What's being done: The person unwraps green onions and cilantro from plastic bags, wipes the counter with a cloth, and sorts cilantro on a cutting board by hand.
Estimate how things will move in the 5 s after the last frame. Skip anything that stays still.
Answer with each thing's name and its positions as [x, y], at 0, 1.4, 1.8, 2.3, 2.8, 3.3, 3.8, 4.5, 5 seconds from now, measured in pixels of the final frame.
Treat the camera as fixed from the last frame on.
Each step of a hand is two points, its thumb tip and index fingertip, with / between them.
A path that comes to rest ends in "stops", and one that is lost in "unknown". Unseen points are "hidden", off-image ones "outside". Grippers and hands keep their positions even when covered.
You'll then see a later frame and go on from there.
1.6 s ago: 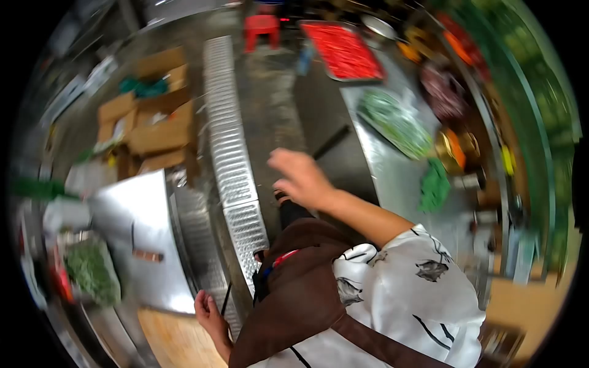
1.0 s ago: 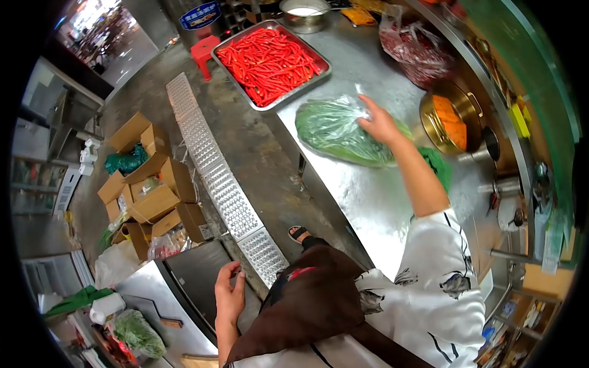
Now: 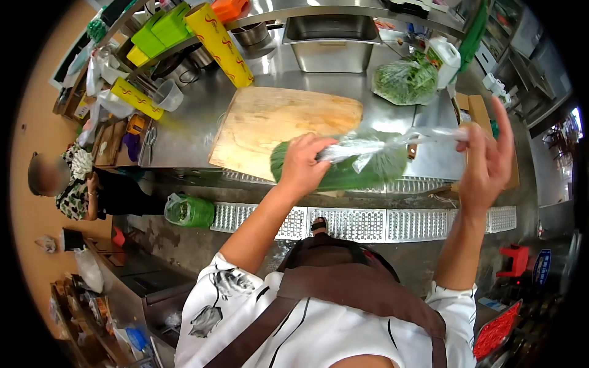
bunch of green onions: [339, 166] [269, 97] [247, 96] [253, 97] [277, 132] [246, 116] [222, 110] [224, 80] [182, 85]
clear plastic bag: [348, 158] [266, 99] [246, 100] [249, 103] [276, 133] [249, 103] [221, 108] [223, 76] [176, 82]
left hand: [327, 161]/[335, 144] [212, 120]/[219, 118] [224, 134]/[236, 130] [211, 133]/[222, 122] [241, 176]/[238, 171] [228, 130]/[229, 124] [218, 103]/[220, 101] [207, 83]/[208, 84] [145, 71]/[149, 76]
right hand: [473, 132]/[487, 104] [312, 144]/[295, 132] [292, 91]/[279, 81] [323, 105]/[317, 81] [314, 150]/[291, 129] [286, 134]/[278, 109] [256, 107]/[247, 109] [263, 82]/[239, 86] [224, 81]/[203, 90]

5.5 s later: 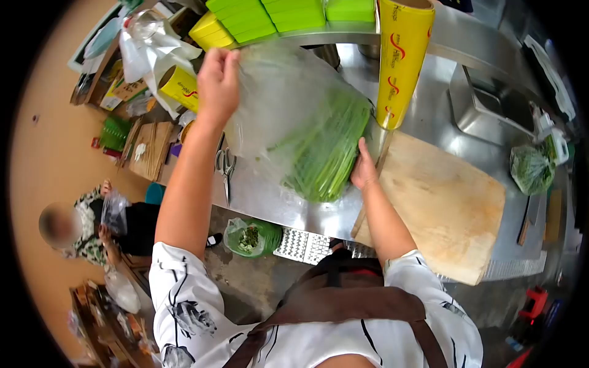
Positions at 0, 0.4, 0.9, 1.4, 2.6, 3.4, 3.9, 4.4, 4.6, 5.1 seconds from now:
bunch of green onions: [328, 147] [280, 133] [319, 152] [316, 151] [326, 153] [321, 164] [323, 162] stops
clear plastic bag: [293, 120] [263, 105] [276, 125] [298, 129] [288, 120] [298, 90] [319, 68] [338, 48] [120, 96] [185, 219]
left hand: [242, 55]/[237, 62] [234, 33]/[235, 39] [249, 83]/[230, 65] [314, 116]/[308, 112] [253, 132]/[252, 128] [310, 56]/[298, 55] unknown
right hand: [365, 137]/[350, 138] [342, 138]/[350, 138] [337, 137]/[356, 129] [320, 166]/[324, 156] [310, 168]/[305, 148] [297, 128]/[300, 120] unknown

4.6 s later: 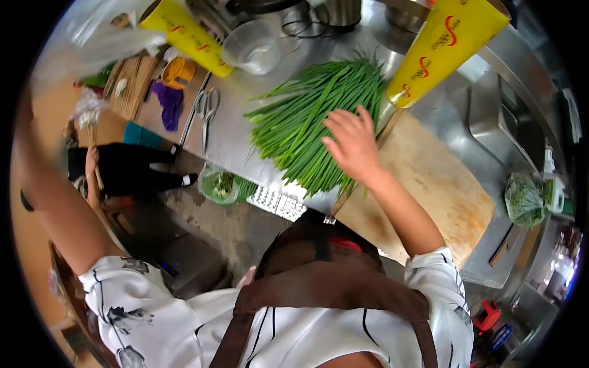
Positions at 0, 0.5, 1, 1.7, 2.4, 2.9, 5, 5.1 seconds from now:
clear plastic bag: [87, 41] [156, 172] [192, 195] [186, 164] hidden hidden hidden hidden
left hand: [82, 37]/[78, 36] [115, 209]/[117, 203] [174, 208]/[175, 187] [191, 168]/[186, 172] [203, 131]/[211, 129] [195, 158]/[205, 154] [454, 173]/[457, 172] [492, 206]/[497, 202]
right hand: [327, 140]/[329, 122] [324, 177]/[319, 161] [201, 212]/[205, 170] [232, 212]/[234, 195] [267, 235]/[274, 222] [277, 238]/[288, 223] [541, 218]/[546, 211] [542, 223]/[549, 215]

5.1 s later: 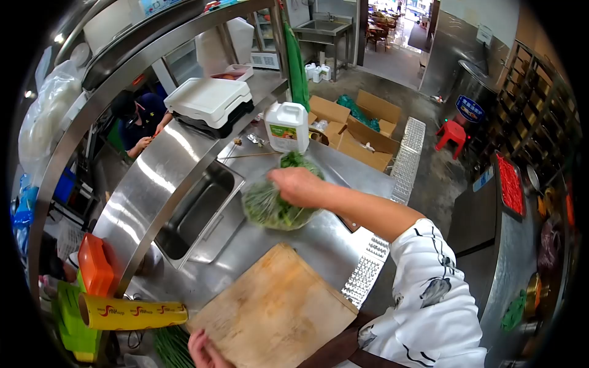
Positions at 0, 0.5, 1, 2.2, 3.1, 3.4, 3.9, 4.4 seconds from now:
plastic bag of cilantro: [281, 198] [261, 324] [252, 327] [257, 327] stops
left hand: [207, 344]/[204, 339] [242, 320]/[237, 317] [248, 339]/[243, 336] [251, 338]/[247, 339] [253, 338]/[250, 337] [253, 340]/[250, 339] [257, 341]/[253, 339] [253, 336]/[251, 337]
right hand: [284, 189]/[272, 179] [255, 300]/[246, 282] [250, 331]/[224, 326] [260, 332]/[222, 318] [260, 332]/[220, 319] [261, 336]/[222, 319] [264, 333]/[230, 322] [261, 332]/[226, 328]

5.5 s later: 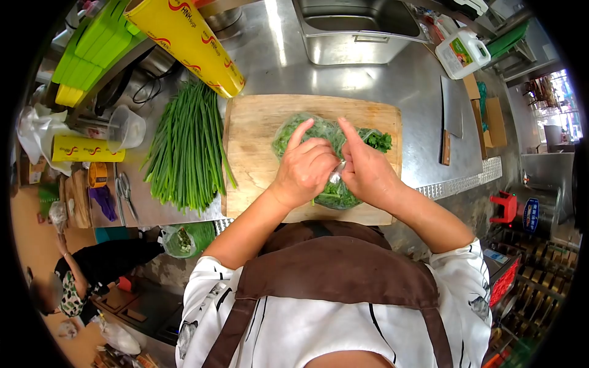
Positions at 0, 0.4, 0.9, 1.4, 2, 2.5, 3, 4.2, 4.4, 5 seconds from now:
plastic bag of cilantro: [329, 159] [330, 161] [330, 162] [333, 160] [330, 159] [330, 160] [329, 162] [336, 160] [328, 169] [339, 181]
left hand: [332, 163]/[334, 161] [334, 167]/[335, 165] [334, 166]/[337, 165] [335, 168]/[341, 163] [332, 169]/[333, 162] [337, 167]/[338, 162] [334, 165]/[335, 162] [331, 173]/[334, 154] [336, 167]/[344, 148] [291, 159]/[289, 138]
right hand: [349, 166]/[343, 121] [349, 171]/[352, 122] [349, 168]/[357, 119] [349, 166]/[353, 116] [348, 168]/[348, 118] [351, 164]/[355, 117] [351, 164]/[341, 121] [370, 142]/[383, 100] [360, 164]/[378, 122] [412, 199]/[423, 168]

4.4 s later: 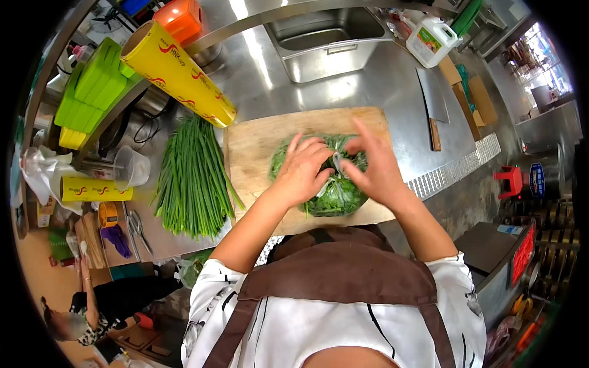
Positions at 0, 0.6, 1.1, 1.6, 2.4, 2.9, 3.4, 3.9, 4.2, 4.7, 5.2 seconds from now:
plastic bag of cilantro: [322, 173] [332, 183] [327, 178] [324, 173] [344, 168] [363, 144] [348, 144] [321, 148] stops
deep stainless steel pan: [327, 43] [327, 43] [327, 43] [327, 43] [327, 43] [327, 43] [327, 43] [331, 36] [336, 36] [387, 56] [437, 93]
left hand: [329, 170]/[332, 151] [287, 170]/[282, 151] [251, 182]/[253, 173] [244, 175]/[247, 170] [299, 156]/[300, 155] [334, 157]/[330, 150] [309, 158]/[305, 155] [272, 45]/[272, 51] [282, 54]/[279, 49] [308, 61]/[310, 53] [353, 79]/[356, 72]
right hand: [349, 161]/[356, 119] [405, 184]/[407, 152] [386, 201]/[386, 182] [340, 198]/[326, 146] [370, 191]/[364, 148] [365, 162]/[363, 147] [375, 176]/[371, 169] [378, 32]/[384, 33] [384, 42]/[384, 38] [428, 82]/[430, 79] [462, 144]/[466, 137]

